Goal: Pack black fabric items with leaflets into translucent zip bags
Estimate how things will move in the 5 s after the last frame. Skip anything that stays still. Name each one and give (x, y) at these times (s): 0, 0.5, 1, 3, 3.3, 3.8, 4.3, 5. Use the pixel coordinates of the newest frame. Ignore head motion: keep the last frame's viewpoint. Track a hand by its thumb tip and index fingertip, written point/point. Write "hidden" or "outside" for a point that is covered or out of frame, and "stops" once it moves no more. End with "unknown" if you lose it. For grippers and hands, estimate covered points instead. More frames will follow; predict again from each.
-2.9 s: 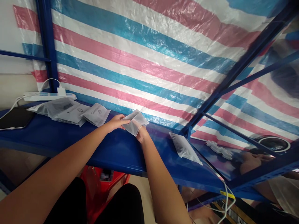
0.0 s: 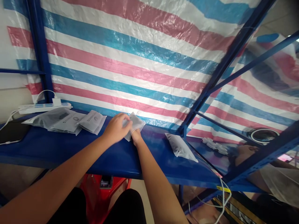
left hand: (131, 122)/(131, 121) (121, 118)/(121, 125) (119, 120)/(121, 126) stops

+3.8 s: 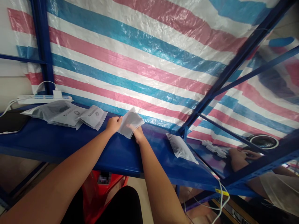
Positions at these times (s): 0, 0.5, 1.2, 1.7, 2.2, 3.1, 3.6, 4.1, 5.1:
translucent zip bag: (131, 123) (131, 123) (131, 123) (131, 124) (131, 124) (129, 124) (121, 125) (120, 130) (115, 134)
folded black fabric item: (131, 123) (131, 123) (131, 123) (132, 124) (131, 124) (132, 129) (133, 137) (137, 125) (132, 127)
left hand: (122, 118)/(121, 124) (122, 118)/(120, 124) (122, 118)/(121, 125) (123, 119)/(121, 125) (123, 119)/(121, 125) (121, 118)/(118, 124) (112, 118)/(110, 121) (126, 124)/(127, 123) (126, 128)/(123, 132)
right hand: (128, 125)/(129, 121) (128, 124)/(130, 120) (129, 124)/(130, 120) (128, 125)/(130, 121) (128, 125)/(130, 121) (130, 125)/(130, 123) (133, 134)/(131, 134) (139, 123)/(136, 124) (133, 125)/(130, 126)

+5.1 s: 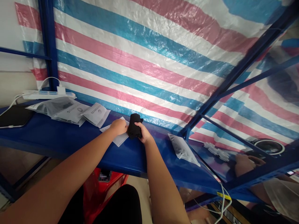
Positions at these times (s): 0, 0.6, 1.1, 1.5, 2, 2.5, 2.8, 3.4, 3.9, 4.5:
left hand: (128, 127)/(125, 131) (128, 129)/(127, 123) (131, 130)/(135, 127) stops

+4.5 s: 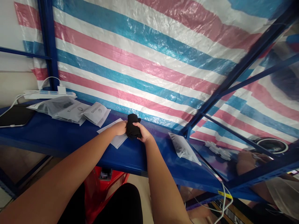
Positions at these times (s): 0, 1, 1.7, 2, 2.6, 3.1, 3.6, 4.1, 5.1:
translucent zip bag: (115, 135) (123, 133) (121, 129) (119, 126) (117, 124) stops
folded black fabric item: (134, 126) (142, 125) (143, 125) (142, 124) (135, 125) (141, 119) (135, 119) (134, 123) (138, 125)
left hand: (131, 128)/(134, 125) (128, 122)/(127, 118) (133, 134)/(130, 133) (130, 129)/(127, 130) (129, 123)/(129, 123) (139, 119)/(141, 118) (139, 118)/(138, 117) (137, 121)/(135, 117) (127, 125)/(123, 122)
right hand: (133, 124)/(131, 126) (142, 120)/(140, 122) (147, 121)/(144, 122) (144, 120)/(141, 122) (137, 122)/(134, 124) (138, 119)/(142, 116) (139, 118)/(136, 120) (146, 118)/(138, 119) (140, 121)/(137, 121)

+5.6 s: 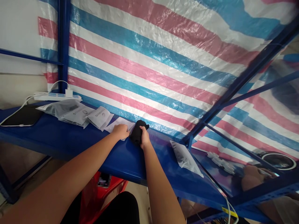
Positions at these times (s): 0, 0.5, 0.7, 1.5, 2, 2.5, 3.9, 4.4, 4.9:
translucent zip bag: (120, 127) (125, 119) (126, 117) (135, 121) (139, 122) (141, 122) (140, 127) (130, 127) (130, 128)
folded black fabric item: (138, 132) (133, 133) (133, 133) (136, 134) (138, 132) (138, 132) (139, 130) (132, 128) (131, 128)
left hand: (129, 132)/(127, 133) (126, 123)/(129, 125) (128, 120)/(131, 120) (136, 127)/(139, 127) (130, 129)/(133, 126) (132, 130)/(131, 126) (136, 132)/(135, 134) (129, 131)/(132, 130) (129, 137)/(129, 135)
right hand: (140, 127)/(138, 127) (134, 130)/(133, 129) (133, 130)/(132, 128) (137, 127)/(138, 125) (140, 127)/(139, 127) (140, 127)/(140, 126) (135, 129)/(134, 130) (143, 131)/(142, 131) (141, 131)/(140, 133)

